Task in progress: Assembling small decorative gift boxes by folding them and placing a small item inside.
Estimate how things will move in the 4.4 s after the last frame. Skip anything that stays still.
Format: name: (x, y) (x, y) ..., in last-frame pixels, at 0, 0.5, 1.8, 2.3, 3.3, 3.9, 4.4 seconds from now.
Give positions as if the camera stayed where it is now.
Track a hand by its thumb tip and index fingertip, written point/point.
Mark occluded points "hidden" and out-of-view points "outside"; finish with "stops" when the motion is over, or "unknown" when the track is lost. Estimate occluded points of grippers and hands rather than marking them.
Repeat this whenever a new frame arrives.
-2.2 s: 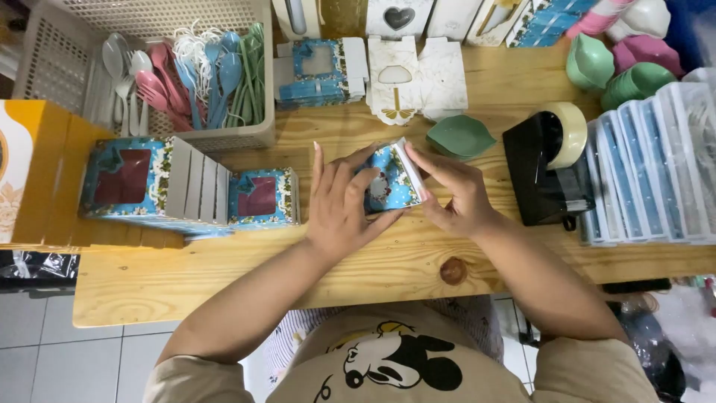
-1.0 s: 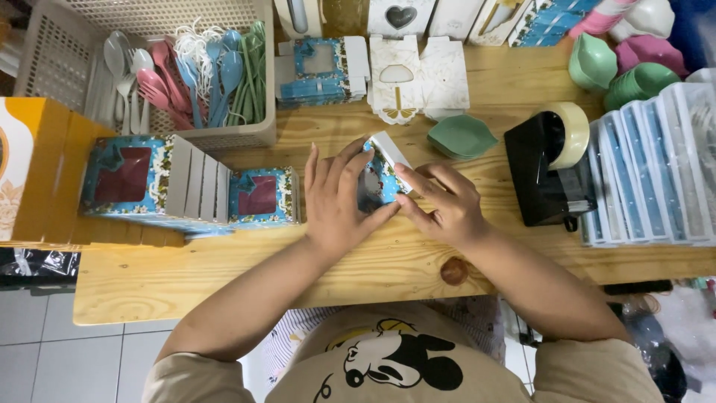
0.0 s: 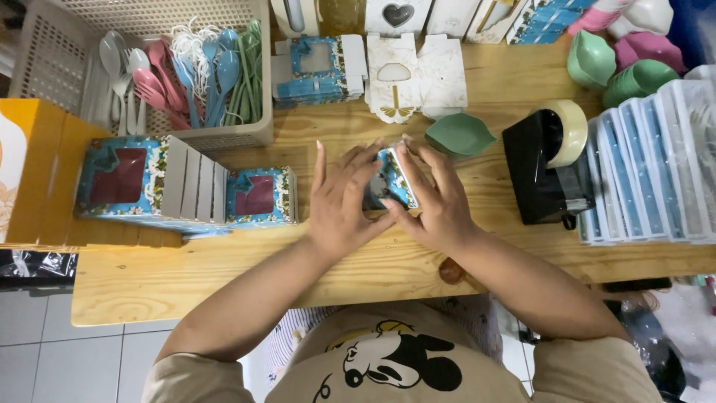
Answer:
blue floral window gift box: (389, 179) (388, 182) (405, 132) (383, 139) (375, 148) stops
green leaf-shaped dish: (460, 133) (460, 133) (460, 133) (460, 133) (460, 133) (456, 134) (476, 116)
left hand: (400, 195)/(382, 163) (405, 203)/(395, 162) (378, 188)/(359, 127) (361, 163)/(349, 128) (339, 158)/(327, 135) (328, 157)/(323, 137) (331, 155)/(326, 134)
right hand: (385, 195)/(397, 145) (387, 195)/(397, 147) (415, 166)/(421, 139) (396, 183)/(405, 134) (423, 143)/(445, 111) (445, 151)/(467, 104) (455, 135)/(488, 90)

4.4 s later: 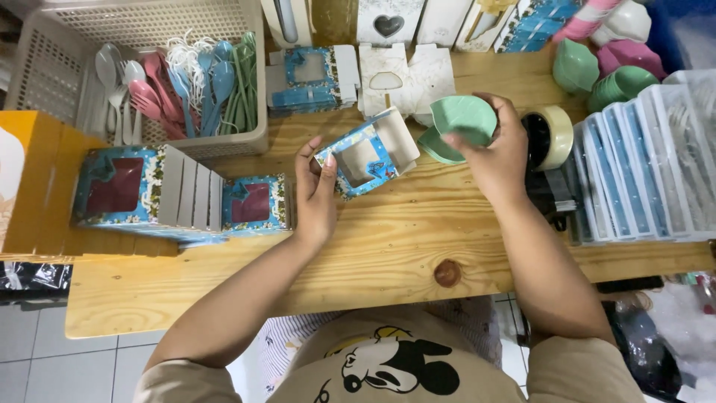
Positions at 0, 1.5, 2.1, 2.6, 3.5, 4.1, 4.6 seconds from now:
blue floral window gift box: (367, 156) (375, 158) (374, 158) (377, 167) stops
green leaf-shaped dish: (464, 120) (467, 135) (454, 130) (432, 149) (429, 148) (422, 158) (421, 159)
left hand: (325, 160)/(320, 140) (341, 164)/(331, 144) (338, 164)/(328, 146) (350, 169)/(338, 147) (352, 170)/(339, 147) (347, 168)/(333, 145) (355, 170)/(341, 147)
right hand: (445, 139)/(476, 96) (464, 125)/(481, 97) (469, 116)/(475, 105) (444, 136)/(460, 124) (449, 134)/(456, 127) (448, 130)/(438, 125) (444, 135)/(446, 131)

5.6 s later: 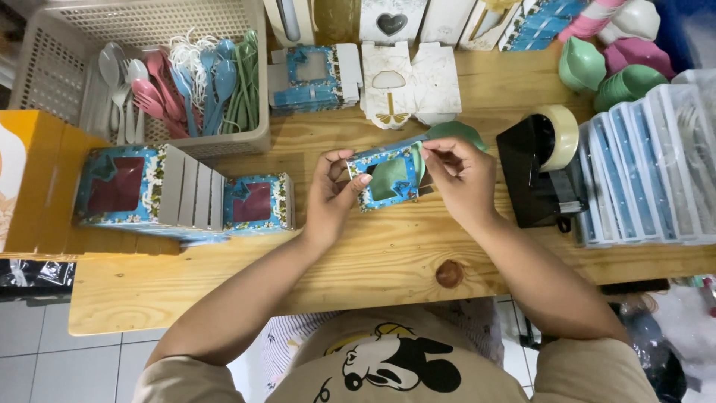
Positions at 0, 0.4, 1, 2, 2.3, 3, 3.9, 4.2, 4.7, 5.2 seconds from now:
blue floral window gift box: (386, 176) (385, 179) (374, 186) (406, 178) (398, 190) (381, 162) (376, 165) (377, 166) (384, 167) (384, 170)
green leaf-shaped dish: (395, 175) (388, 179) (375, 188) (404, 194) (396, 202) (380, 165) (376, 172) (377, 175) (384, 179) (384, 181)
left hand: (364, 176)/(349, 154) (369, 178)/(350, 157) (372, 178)/(353, 159) (393, 192)/(386, 161) (382, 190)/(374, 152) (368, 174)/(351, 153) (356, 163)/(364, 158) (360, 164)/(358, 161) (371, 173)/(368, 164) (371, 170)/(376, 165)
right hand: (426, 153)/(427, 146) (413, 162)/(414, 150) (406, 174)/(402, 162) (396, 174)/(398, 154) (392, 183)/(387, 172) (403, 162)/(403, 152) (399, 159)/(395, 156) (402, 159)/(399, 149) (401, 160)/(393, 149) (396, 162)/(392, 157)

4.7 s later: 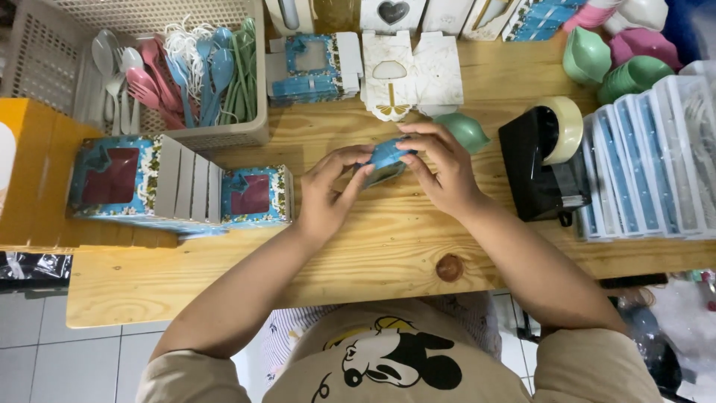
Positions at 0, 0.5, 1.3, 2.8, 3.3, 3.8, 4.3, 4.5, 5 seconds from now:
right hand: (404, 153)/(395, 142) (398, 155)/(394, 150) (399, 157)/(394, 152) (397, 165)/(397, 167) (405, 158)/(398, 150) (405, 161)/(397, 158) (406, 155)/(396, 153) (406, 154)/(395, 151) (401, 169)/(397, 159)

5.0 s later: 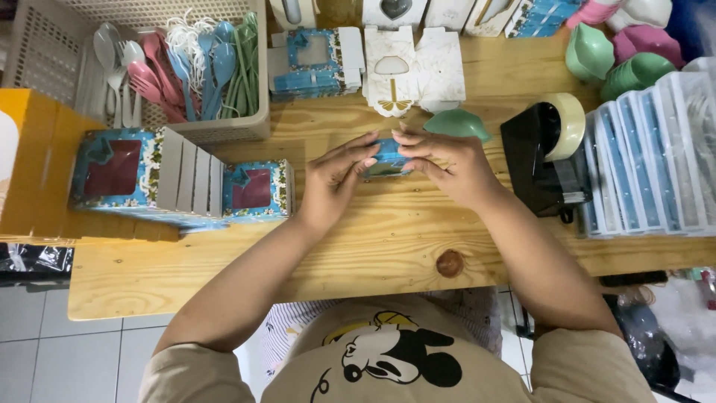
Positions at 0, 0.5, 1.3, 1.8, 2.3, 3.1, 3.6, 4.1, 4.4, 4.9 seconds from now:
blue floral window gift box: (387, 158) (387, 156) (390, 170) (386, 173) (383, 171) (249, 182) stops
green leaf-shaped dish: (386, 168) (387, 166) (391, 175) (387, 175) (383, 175) (248, 181) (249, 186) stops
left hand: (375, 157)/(382, 148) (381, 164)/(381, 146) (390, 170)/(380, 143) (372, 156)/(359, 156) (363, 153)/(364, 152) (405, 230)/(411, 219) (403, 235)/(410, 222) (407, 237)/(414, 224) (407, 241)/(415, 226) (401, 236)/(422, 218)
right hand: (402, 164)/(398, 154) (395, 162)/(396, 149) (399, 150)/(398, 143) (380, 175)/(409, 121) (371, 200)/(381, 147) (252, 221)/(225, 162) (256, 224)/(225, 165) (255, 226)/(222, 165) (233, 209)/(219, 141) (333, 101)/(324, 57)

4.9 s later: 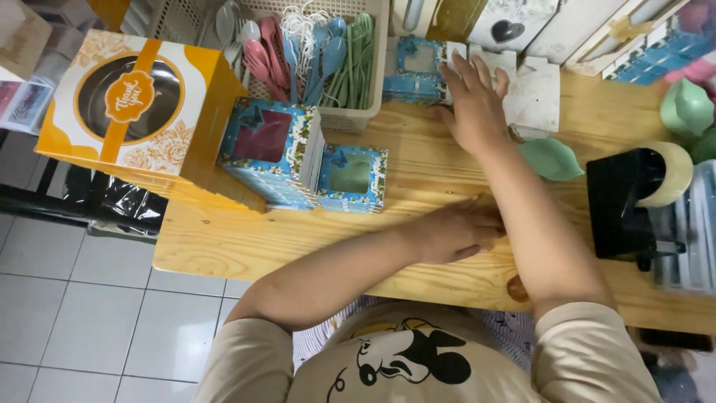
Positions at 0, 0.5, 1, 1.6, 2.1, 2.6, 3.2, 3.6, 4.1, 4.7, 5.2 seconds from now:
blue floral window gift box: (421, 58) (423, 63) (538, 24) (453, 160) (474, 175) (476, 178) (464, 173) (471, 172) (481, 171) (471, 172) (504, 152)
left hand: (484, 249)/(510, 236) (488, 249)/(508, 235) (487, 243)/(514, 234) (488, 195)/(456, 133) (506, 229)/(487, 137) (503, 225)/(489, 150) (498, 200)/(464, 163) (495, 206)/(462, 145) (499, 195)/(482, 130) (468, 158)/(466, 139) (468, 160)/(451, 119)
right hand: (437, 108)/(442, 66) (454, 95)/(439, 78) (603, 31)/(581, 44) (472, 202)/(478, 187) (477, 229)/(513, 148) (472, 224)/(489, 166) (482, 198)/(484, 207) (489, 208)/(482, 172) (488, 213)/(517, 151) (544, 157)/(542, 128) (528, 168)/(536, 146)

